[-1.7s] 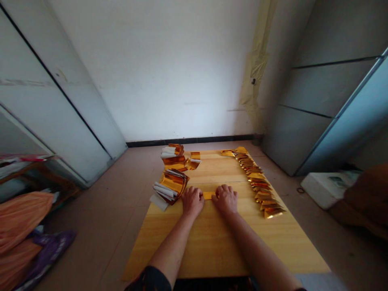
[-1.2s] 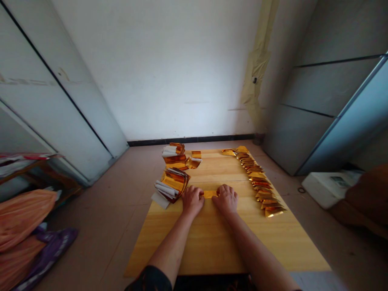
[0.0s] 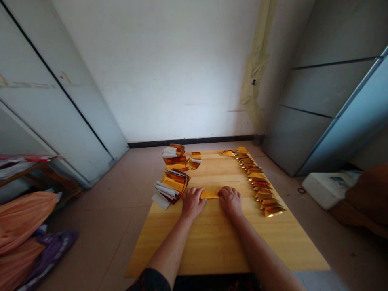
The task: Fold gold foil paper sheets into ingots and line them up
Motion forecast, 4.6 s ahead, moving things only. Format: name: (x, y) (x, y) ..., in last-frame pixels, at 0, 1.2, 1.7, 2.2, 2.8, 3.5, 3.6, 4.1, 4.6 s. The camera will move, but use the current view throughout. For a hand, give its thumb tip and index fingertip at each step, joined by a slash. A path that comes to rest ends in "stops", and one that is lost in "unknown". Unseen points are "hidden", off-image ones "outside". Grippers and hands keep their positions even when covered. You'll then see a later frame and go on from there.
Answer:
left hand: (204, 199)/(204, 188) (203, 201)/(207, 195) (204, 203)/(208, 198) (206, 199)/(206, 199) (204, 197)/(203, 198) (204, 196)/(201, 198) (204, 196)/(201, 198) (204, 195)/(202, 197) (204, 196)/(204, 195)
right hand: (222, 195)/(219, 194) (217, 200)/(214, 201) (219, 203)/(215, 202) (219, 199)/(218, 201) (221, 196)/(222, 198) (221, 195)/(223, 197) stops

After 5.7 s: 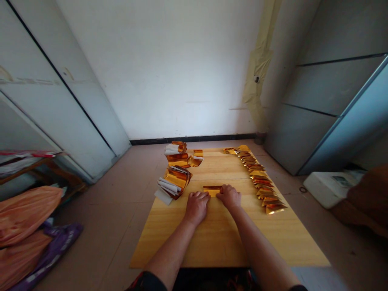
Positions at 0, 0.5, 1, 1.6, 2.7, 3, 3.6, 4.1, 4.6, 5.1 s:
left hand: (206, 201)/(212, 198) (206, 201)/(212, 198) (211, 196)/(210, 199) (205, 196)/(206, 194) (202, 195)/(205, 190) (202, 197)/(206, 195) (206, 196)/(206, 198) (202, 198)/(205, 188) (201, 202)/(209, 199) (208, 202)/(210, 200)
right hand: (219, 194)/(221, 193) (226, 194)/(223, 195) (225, 192)/(220, 191) (219, 193)/(214, 194) (220, 193)/(216, 191) (226, 194)/(221, 186) (224, 196)/(220, 190) (223, 197)/(220, 195) (225, 203)/(221, 200) (220, 205)/(220, 201)

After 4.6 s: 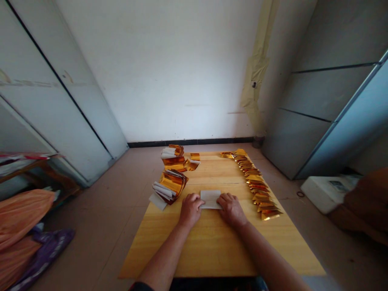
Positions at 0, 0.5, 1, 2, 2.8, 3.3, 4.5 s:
left hand: (197, 207)/(205, 203) (204, 206)/(205, 204) (205, 205)/(205, 206) (206, 206)/(207, 205) (204, 206)/(210, 202) (206, 206)/(209, 207) (207, 208)/(210, 205)
right hand: (221, 208)/(217, 205) (216, 210)/(216, 206) (220, 201)/(218, 199) (217, 198)/(214, 200) (214, 203)/(211, 201) (219, 205)/(219, 204) (220, 213)/(217, 208)

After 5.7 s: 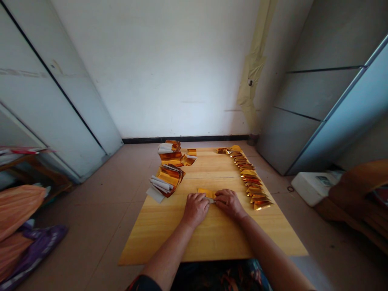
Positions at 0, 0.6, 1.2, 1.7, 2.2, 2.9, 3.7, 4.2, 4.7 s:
right hand: (217, 201)/(214, 201) (213, 197)/(215, 199) (214, 197)/(215, 199) (216, 197)/(214, 198) (215, 199)/(214, 198) (217, 197)/(213, 200) (215, 203)/(210, 204) (211, 207)/(208, 205) (210, 207)/(207, 205)

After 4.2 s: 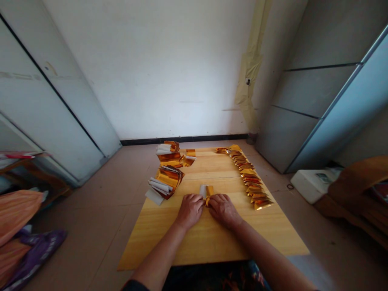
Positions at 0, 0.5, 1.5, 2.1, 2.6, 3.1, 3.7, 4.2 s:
right hand: (211, 208)/(208, 206) (211, 208)/(207, 206) (209, 206)/(208, 207) (209, 201)/(211, 205) (210, 206)/(209, 207) (207, 199)/(207, 200) stops

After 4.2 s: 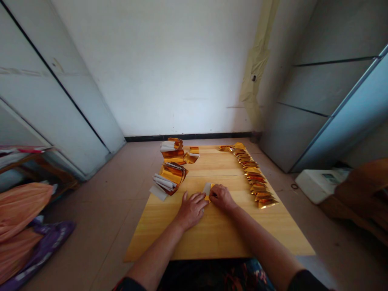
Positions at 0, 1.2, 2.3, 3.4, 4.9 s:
left hand: (202, 209)/(209, 204) (205, 208)/(211, 204) (201, 198)/(205, 198) (202, 199)/(206, 200) (204, 203)/(205, 202)
right hand: (212, 196)/(211, 198) (215, 197)/(212, 197) (208, 203)/(208, 205) (211, 207)/(212, 207) (210, 208)/(211, 205)

